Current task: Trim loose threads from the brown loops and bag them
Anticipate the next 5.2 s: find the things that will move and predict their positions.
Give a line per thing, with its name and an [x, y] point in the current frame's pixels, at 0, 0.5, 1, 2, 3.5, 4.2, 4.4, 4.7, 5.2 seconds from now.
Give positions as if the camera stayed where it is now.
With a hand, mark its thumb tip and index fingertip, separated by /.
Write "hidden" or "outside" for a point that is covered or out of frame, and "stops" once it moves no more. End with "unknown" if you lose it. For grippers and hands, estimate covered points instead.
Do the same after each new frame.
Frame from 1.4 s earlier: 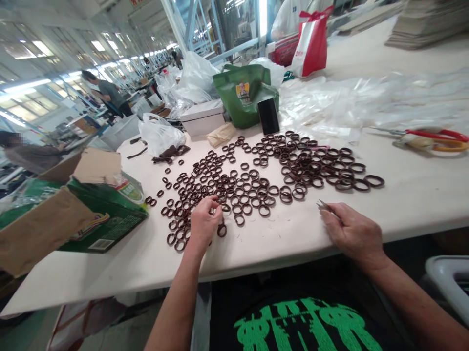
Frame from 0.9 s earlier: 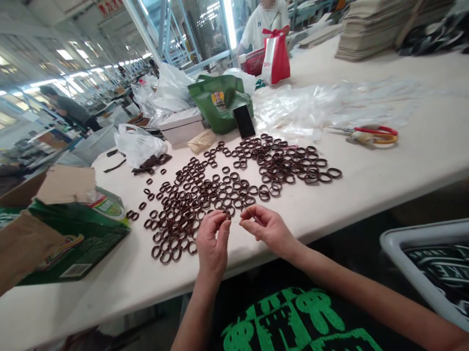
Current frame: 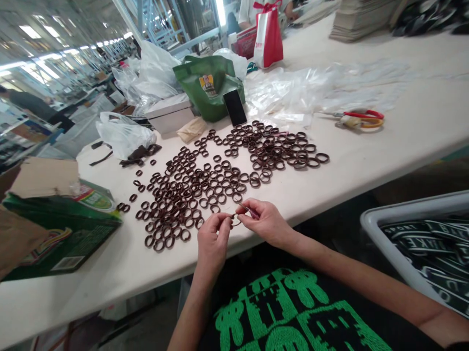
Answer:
small pink-handled thread snips: [248, 210] [243, 215] [238, 225] [244, 230] [243, 226] [249, 228] [251, 227] [262, 201] [278, 178]
brown loop: [236, 219] [235, 228] [235, 235] [239, 239] [239, 236] [242, 243] [243, 236] [255, 204] [270, 181]
left hand: [229, 219]/[232, 220] [232, 224]/[231, 228] [230, 228]/[230, 234] [234, 233]/[235, 237] [236, 227]/[236, 233] [242, 233]/[236, 238] [240, 231]/[239, 234] [242, 222]/[244, 219] [241, 204]/[238, 195]
right hand: [238, 216]/[239, 217] [234, 223]/[239, 228] [238, 228]/[248, 237] [242, 231]/[253, 242] [243, 228]/[251, 235] [243, 239]/[249, 238] [246, 236]/[250, 235] [257, 202]/[261, 205] [273, 180]/[275, 182]

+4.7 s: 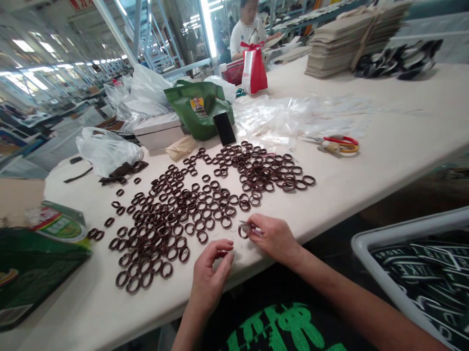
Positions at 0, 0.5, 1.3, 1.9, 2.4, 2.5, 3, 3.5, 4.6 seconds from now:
small pink-handled thread snips: [251, 227] [267, 202] [269, 202] [272, 203] [265, 203] stops
brown loop: [244, 231] [259, 204] [255, 206] stops
left hand: [230, 254]/[232, 250] [230, 229]/[227, 219] [188, 254]/[180, 238] [169, 246]/[162, 234] [169, 224]/[166, 214] [167, 224]/[163, 215] [167, 240]/[167, 228] [187, 231]/[188, 231] [201, 220]/[202, 224]
right hand: [247, 228]/[251, 232] [263, 203]/[264, 205] [259, 203]/[267, 199] [264, 205]/[269, 200] [257, 202]/[263, 199] [257, 202]/[262, 200] [259, 203]/[263, 201] [260, 203]/[262, 203] [263, 205]/[262, 205]

